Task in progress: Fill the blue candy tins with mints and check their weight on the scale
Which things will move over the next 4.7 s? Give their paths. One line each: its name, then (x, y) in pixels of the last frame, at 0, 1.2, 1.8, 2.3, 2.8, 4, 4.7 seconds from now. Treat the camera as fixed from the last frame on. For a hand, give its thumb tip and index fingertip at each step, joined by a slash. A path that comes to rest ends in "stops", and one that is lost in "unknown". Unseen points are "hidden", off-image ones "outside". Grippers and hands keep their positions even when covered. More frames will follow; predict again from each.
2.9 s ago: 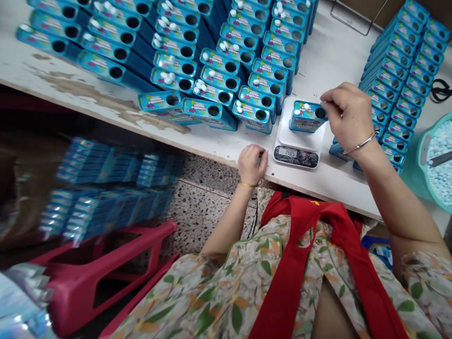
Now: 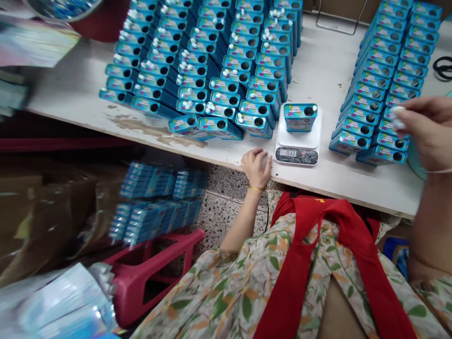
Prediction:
blue candy tin: (300, 117) (300, 117) (300, 117) (300, 117) (304, 116) (307, 125) (305, 138)
small bunch of white mints: hidden (317, 108) (323, 174) (324, 179) (325, 184) (325, 168) (324, 155)
left hand: (270, 157)/(268, 154) (270, 157)/(268, 154) (285, 159)/(280, 151) (325, 179)/(325, 174) (313, 127)/(308, 114) (307, 132)/(305, 116) (303, 152)/(308, 139)

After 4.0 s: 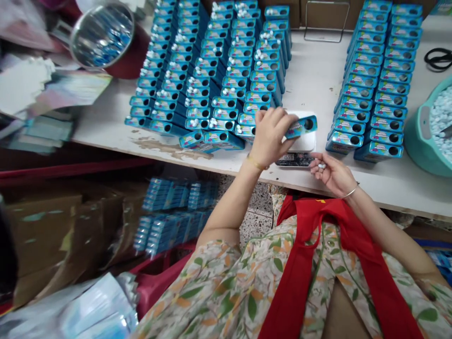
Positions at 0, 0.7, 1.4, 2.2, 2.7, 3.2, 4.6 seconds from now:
blue candy tin: (299, 127) (297, 140) (295, 140) (299, 139) (321, 47) (341, 28) (341, 28)
blue candy tin: (245, 133) (245, 133) (245, 133) (245, 133) (245, 133) hidden (294, 120)
small bunch of white mints: (321, 167) (318, 155) (314, 158) (332, 167) (331, 184) (331, 178) hidden
left hand: (300, 134)/(296, 120) (297, 153)/(301, 141) (292, 154)/(300, 147) (303, 146)/(296, 131) (317, 51)/(319, 34) (334, 33)/(344, 1) (293, 126)/(293, 115)
right hand: (319, 151)/(312, 156) (316, 142)/(311, 146) (313, 150)/(308, 148) (324, 149)/(316, 153) (328, 167)/(322, 180) (325, 163)/(319, 174) (323, 180)/(323, 179)

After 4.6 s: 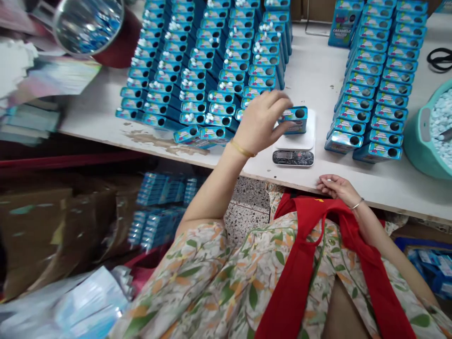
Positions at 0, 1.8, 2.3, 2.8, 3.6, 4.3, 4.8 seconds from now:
left hand: (292, 125)/(293, 114) (315, 133)/(309, 110) (260, 151)/(257, 143) (261, 155)/(258, 151) stops

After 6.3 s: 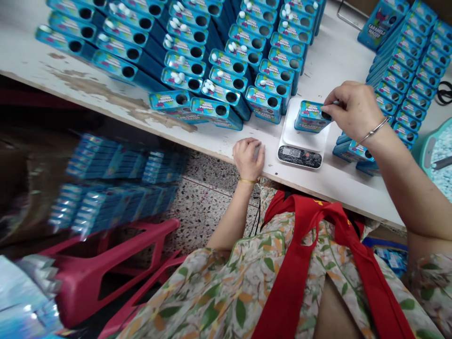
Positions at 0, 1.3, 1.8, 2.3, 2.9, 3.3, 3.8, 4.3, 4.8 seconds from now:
blue candy tin: (313, 117) (313, 117) (313, 117) (313, 117) (313, 117) (313, 117) (313, 117) (317, 119) (372, 46)
left hand: (263, 147)/(261, 145) (262, 146)/(261, 145) (263, 146)/(261, 144) (263, 146)/(261, 144) (263, 147)/(261, 145) (263, 146)/(261, 145) (262, 146)/(260, 145) (315, 128)/(325, 108) (367, 47)/(383, 34)
right hand: (317, 108)/(323, 111) (325, 97)/(336, 103) unknown

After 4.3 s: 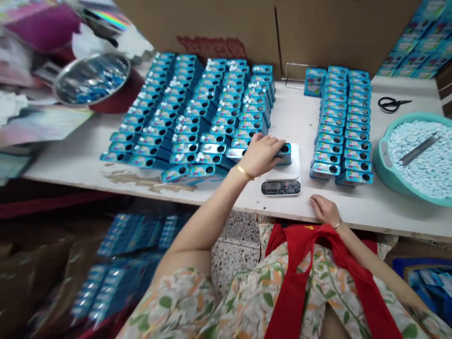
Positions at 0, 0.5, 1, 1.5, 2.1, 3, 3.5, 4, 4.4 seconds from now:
blue candy tin: (282, 153) (313, 92) (312, 88) stops
blue candy tin: (237, 154) (240, 156) (244, 157) (271, 156) (277, 155) stops
left hand: (283, 160)/(286, 144) (310, 93)/(318, 83) (255, 153)/(250, 144) (271, 161)/(269, 159) (251, 174)/(249, 175) (250, 189)/(250, 189) unknown
right hand: (312, 201)/(310, 201) (314, 200)/(308, 194) (313, 199)/(309, 198) (311, 197)/(308, 194) (311, 196)/(310, 197) (335, 139)/(336, 136) (410, 153)/(414, 156) unknown

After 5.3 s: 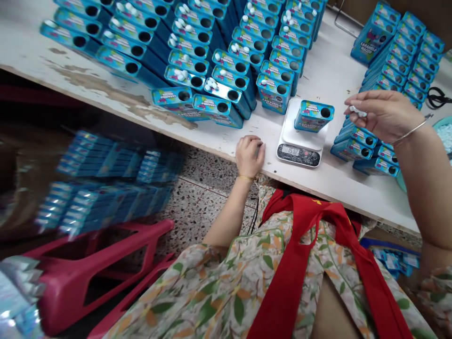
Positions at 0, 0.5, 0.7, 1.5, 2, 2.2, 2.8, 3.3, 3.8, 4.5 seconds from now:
blue candy tin: (314, 116) (314, 116) (314, 116) (314, 116) (314, 116) (318, 123) (350, 165) stops
blue candy tin: (273, 94) (273, 94) (273, 94) (273, 94) (273, 94) (273, 94) (273, 94) (277, 99) (312, 121) (312, 116)
small bunch of white mints: (357, 111) (336, 105) (334, 106) hidden hidden hidden hidden hidden hidden hidden
left hand: (264, 145)/(264, 146) (264, 145)/(263, 146) (264, 145)/(263, 146) (263, 145)/(262, 146) (294, 141)/(290, 116) (315, 133)/(322, 111) (336, 159)/(344, 143) (274, 107)/(279, 102) (311, 122)/(313, 119) (280, 200)/(284, 195)
right hand: (346, 102)/(347, 104) (325, 105)/(325, 103) (322, 106)/(323, 104) (332, 171)/(331, 172) (327, 177)/(324, 176) (332, 183)/(327, 182) (345, 193)/(338, 190) (344, 192)/(337, 188) (344, 193)/(337, 188) (340, 190)/(340, 187)

